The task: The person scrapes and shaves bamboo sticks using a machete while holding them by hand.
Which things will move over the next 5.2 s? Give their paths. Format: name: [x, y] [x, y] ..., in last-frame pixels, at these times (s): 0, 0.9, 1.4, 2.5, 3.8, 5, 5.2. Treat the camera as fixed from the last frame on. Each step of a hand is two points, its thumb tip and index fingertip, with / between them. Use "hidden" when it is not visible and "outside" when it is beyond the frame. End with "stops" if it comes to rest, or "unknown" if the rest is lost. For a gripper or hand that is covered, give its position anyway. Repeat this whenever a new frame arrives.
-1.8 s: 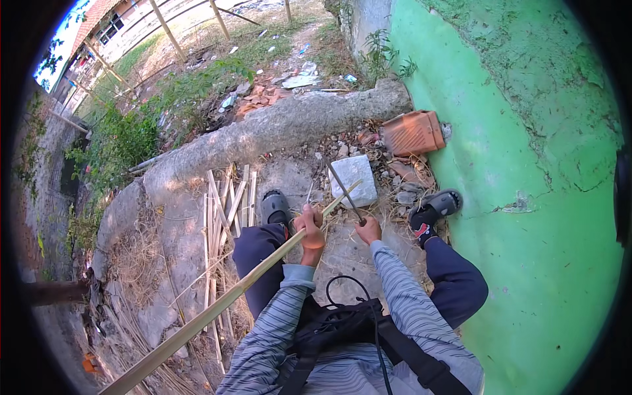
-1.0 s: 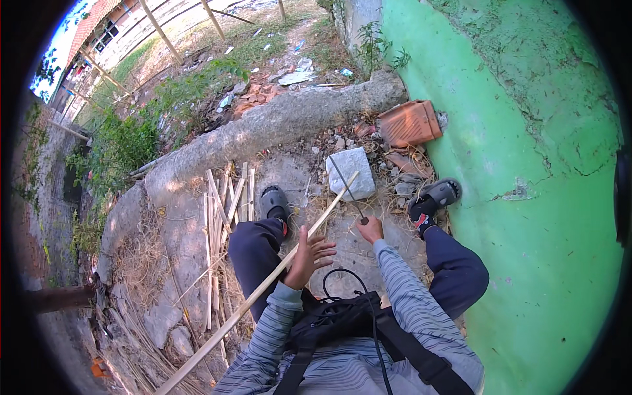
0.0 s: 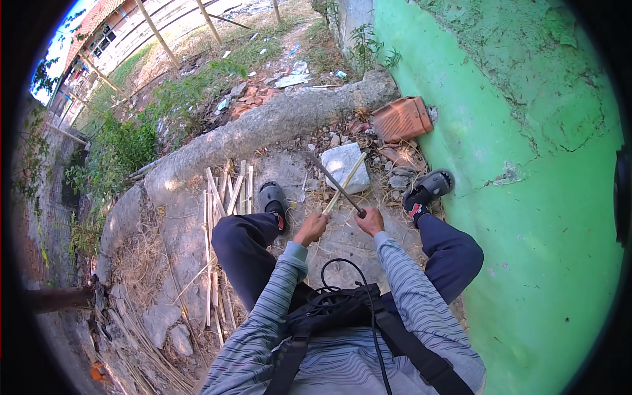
long bamboo strip: [327, 210] [318, 224] [311, 244] [290, 281] [328, 257] stops
machete: [339, 187] [312, 186] [330, 176] [343, 160] [326, 230] [343, 215] [345, 211]
left hand: [328, 212]/[325, 226] [315, 230]/[309, 244] [308, 246]/[303, 260] [285, 286]/[278, 299] [328, 262]/[323, 272] [326, 266]/[321, 278] [326, 264]/[321, 277]
right hand: [354, 214]/[360, 215] [349, 211]/[353, 206] [357, 206]/[360, 199] [363, 194]/[367, 192] [354, 250]/[359, 249] [366, 242]/[369, 240] [364, 241]/[367, 239]

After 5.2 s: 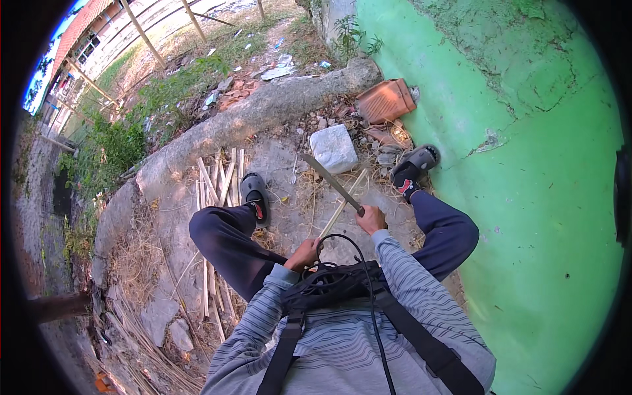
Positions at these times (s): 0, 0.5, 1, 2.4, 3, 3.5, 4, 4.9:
long bamboo strip: [323, 234] [311, 222] [311, 232] [310, 235] [304, 244] [300, 246] [293, 259] [311, 227]
machete: [337, 186] [305, 197] [329, 174] [316, 189] [336, 165] [319, 180] [331, 157] [328, 185]
left hand: [321, 238]/[318, 252] [309, 226]/[309, 241] [312, 234]/[308, 248] [309, 237]/[307, 250] [301, 248]/[297, 262] [299, 250]/[295, 264] [293, 261]/[289, 275] [311, 227]/[309, 242]
right hand: [357, 214]/[360, 212] [339, 216]/[342, 212] [355, 202]/[358, 200] [347, 214]/[348, 210] [358, 194]/[361, 191] [350, 200]/[354, 196] [350, 188]/[354, 187] [340, 218]/[346, 222]

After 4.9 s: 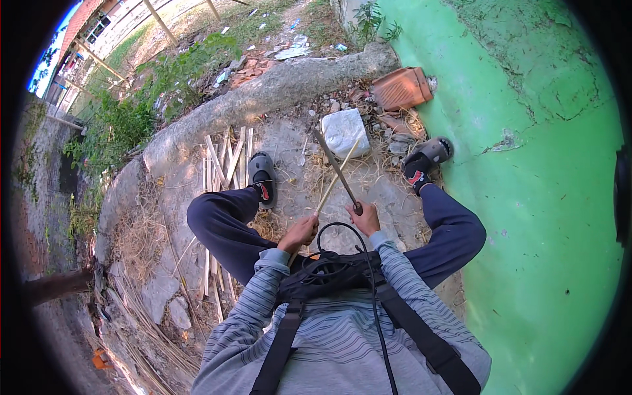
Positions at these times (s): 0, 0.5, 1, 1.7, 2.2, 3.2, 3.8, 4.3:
long bamboo strip: [317, 212] [322, 215] [320, 215] [320, 216] [317, 213] [315, 217] [309, 224] [306, 224]
machete: [338, 171] [325, 179] [315, 191] [315, 191] [311, 187] [323, 172] [332, 156] [321, 162]
left hand: [317, 212]/[314, 228] [320, 217]/[316, 230] [321, 218]/[316, 228] [321, 218]/[317, 228] [318, 216]/[315, 226] [316, 222]/[311, 235] [311, 225]/[306, 239] [309, 226]/[307, 241]
right hand: [347, 206]/[353, 210] [349, 206]/[352, 205] [342, 215]/[346, 212] [342, 216]/[347, 213] [338, 214]/[342, 212] [350, 197]/[354, 195] [358, 183]/[362, 180] [354, 183]/[358, 179]

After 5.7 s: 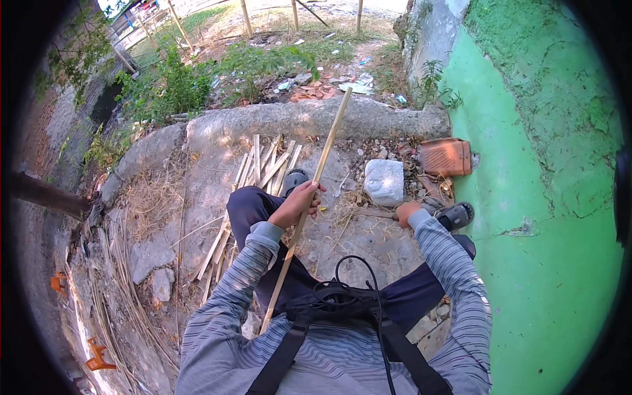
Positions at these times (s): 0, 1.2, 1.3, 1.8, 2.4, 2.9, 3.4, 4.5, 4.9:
long bamboo strip: [308, 202] [308, 211] [307, 211] [308, 213] [308, 214] [310, 213] [312, 214] [319, 208] [315, 216]
machete: [383, 213] [375, 230] stops
left hand: [318, 183]/[324, 193] [320, 178]/[327, 182] [320, 178]/[327, 182] [321, 178]/[326, 180] [322, 179]/[322, 175] [325, 180]/[323, 173] [322, 179]/[325, 174] [333, 183]/[334, 184] [335, 188]/[329, 183]
right hand: [403, 223]/[402, 218] [386, 228]/[383, 221] [385, 228]/[383, 221] [386, 229]/[384, 221] [387, 229]/[384, 221] stops

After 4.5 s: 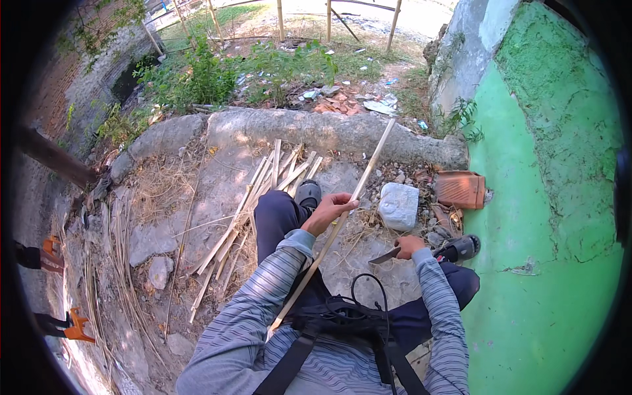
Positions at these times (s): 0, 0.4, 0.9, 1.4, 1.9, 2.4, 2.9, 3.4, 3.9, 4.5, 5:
long bamboo strip: [339, 225] [333, 232] [334, 234] [334, 234] [336, 233] [336, 237] [333, 238] [366, 248] [400, 246] [347, 232] [361, 248]
machete: [389, 255] [388, 256] [388, 256] [388, 255] [388, 255] [388, 256] [389, 258] [421, 277] [443, 274] [396, 265] [392, 263]
left hand: [357, 203]/[356, 204] [357, 208]/[351, 202] [356, 205]/[350, 204] [355, 203]/[350, 204] [355, 207]/[352, 206] [355, 208]/[351, 209] [354, 216]/[355, 207] [385, 238]/[391, 233] [406, 250]/[407, 252] [349, 239]/[354, 235] [362, 255]/[365, 250]
right hand: [400, 257]/[397, 246] [397, 259]/[395, 246] [399, 258]/[397, 246] [399, 258]/[397, 246] [398, 259]/[398, 246] [399, 257]/[399, 248] [401, 262]/[405, 258] [420, 317]/[428, 304] [442, 329]/[451, 315] [430, 320]/[432, 301] [422, 306]/[426, 290]

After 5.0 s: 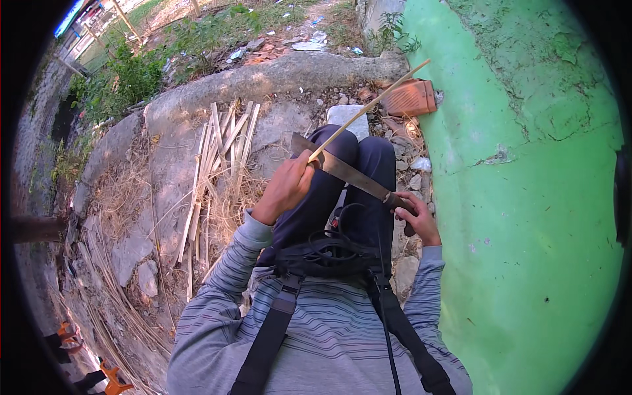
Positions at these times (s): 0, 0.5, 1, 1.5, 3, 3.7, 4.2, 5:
long bamboo strip: [308, 161] [321, 179] [308, 185] [295, 199] [308, 240] [311, 253] stops
left hand: [311, 167]/[313, 162] [322, 185]/[331, 190] [310, 191]/[319, 194] [297, 205]/[304, 209] [311, 251]/[315, 247] [325, 280]/[321, 267] stops
right hand: [398, 211]/[397, 194] [412, 189]/[413, 177] [365, 217]/[359, 210] [341, 262]/[340, 256] [338, 287]/[342, 283] [340, 294]/[341, 292] stops

